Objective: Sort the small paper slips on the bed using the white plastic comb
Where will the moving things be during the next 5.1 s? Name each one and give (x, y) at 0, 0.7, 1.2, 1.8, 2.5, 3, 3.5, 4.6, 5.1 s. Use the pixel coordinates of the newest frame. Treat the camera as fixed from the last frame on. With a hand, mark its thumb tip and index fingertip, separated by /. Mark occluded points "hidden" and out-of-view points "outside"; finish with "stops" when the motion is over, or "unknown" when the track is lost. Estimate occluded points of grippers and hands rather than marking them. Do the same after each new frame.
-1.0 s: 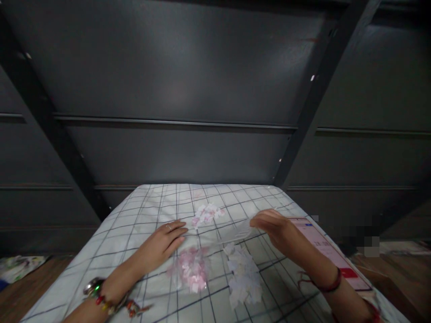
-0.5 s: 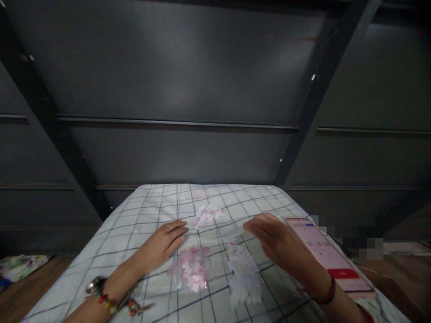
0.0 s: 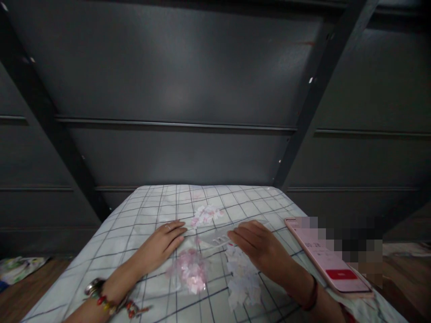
white plastic comb: (222, 239) (225, 237) (221, 237) (233, 234) (237, 212) (241, 214) (244, 213) (238, 232) (231, 245)
right hand: (239, 240)/(230, 239) (249, 237)/(233, 238) (243, 239)/(227, 238) (262, 232)/(243, 236) (258, 217)/(244, 211) (262, 216)/(249, 214) (262, 214)/(250, 211) (272, 234)/(248, 229) (263, 242)/(240, 243)

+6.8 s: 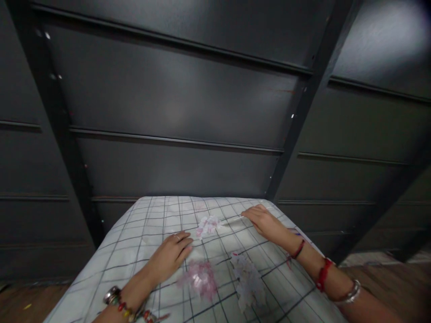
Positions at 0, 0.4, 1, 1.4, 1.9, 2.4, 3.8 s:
white plastic comb: (235, 219) (238, 219) (249, 220) (250, 220) (248, 226) (256, 232) (244, 232)
right hand: (253, 219)/(240, 218) (259, 220)/(244, 218) (265, 219)/(252, 217) (267, 219)/(254, 219) (265, 223)/(254, 226) (273, 227)/(261, 230) (263, 232)/(249, 235)

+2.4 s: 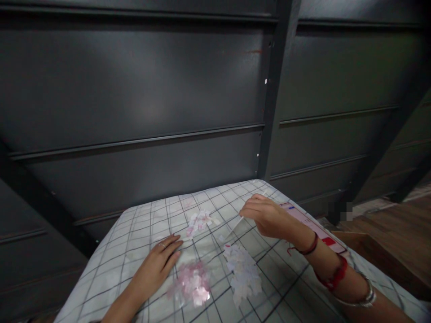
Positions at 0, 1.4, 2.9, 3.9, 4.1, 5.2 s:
white plastic comb: (236, 225) (223, 229) (237, 217) (233, 222) (228, 230) (228, 212)
small white paper slip: hidden (218, 233) (225, 236) (230, 242) hidden hidden
right hand: (254, 215)/(242, 221) (244, 224)/(229, 230) (253, 208)/(242, 214) (254, 213)/(242, 219) (247, 223)/(233, 229) (248, 211)/(234, 213)

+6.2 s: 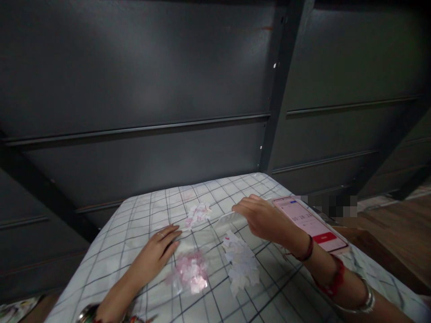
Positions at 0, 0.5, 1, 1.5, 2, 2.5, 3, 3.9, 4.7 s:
white plastic comb: (226, 216) (222, 222) (221, 222) (224, 208) (222, 213) (225, 212) (228, 211) (232, 209) (217, 214)
right hand: (253, 214)/(236, 215) (247, 222)/(232, 225) (246, 222)/(231, 226) (249, 211)/(232, 210) (247, 211)/(231, 212) (246, 210)/(232, 213) (248, 211)/(233, 212) (253, 202)/(237, 205) (231, 210)/(223, 214)

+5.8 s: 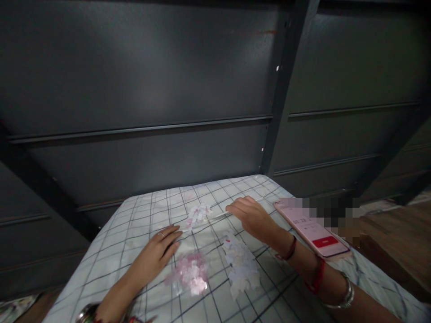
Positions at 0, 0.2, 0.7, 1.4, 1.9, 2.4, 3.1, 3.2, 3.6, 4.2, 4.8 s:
small pink paper slip: hidden hidden hidden hidden hidden hidden (203, 222) (204, 223) (202, 223) (203, 231) (207, 231)
right hand: (240, 210)/(227, 214) (242, 210)/(228, 213) (242, 210)/(228, 212) (236, 214)/(223, 219) (233, 215)/(221, 219) (239, 210)/(224, 211) (240, 216)/(224, 218) (241, 217)/(225, 220) (240, 218)/(225, 222) (245, 218)/(230, 222) (248, 211)/(231, 211)

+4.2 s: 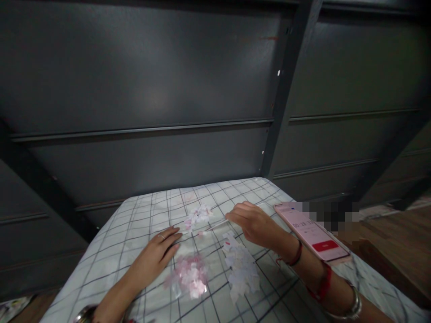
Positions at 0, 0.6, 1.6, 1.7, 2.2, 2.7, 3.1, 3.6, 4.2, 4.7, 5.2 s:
white plastic comb: (221, 222) (225, 212) (222, 227) (218, 226) (216, 232) (223, 230) (222, 215) (224, 217) (220, 216) (228, 216) (232, 218)
small pink paper slip: (203, 233) (207, 234) (208, 241) (204, 243) (201, 248) hidden hidden hidden hidden hidden hidden
right hand: (246, 221)/(231, 225) (249, 214)/(232, 214) (248, 224)/(232, 231) (244, 223)/(228, 230) (231, 227)/(224, 235) (248, 228)/(234, 235) (246, 217)/(229, 218) (248, 217)/(232, 218) (243, 215)/(227, 216) (252, 217)/(236, 217) (256, 217)/(242, 218)

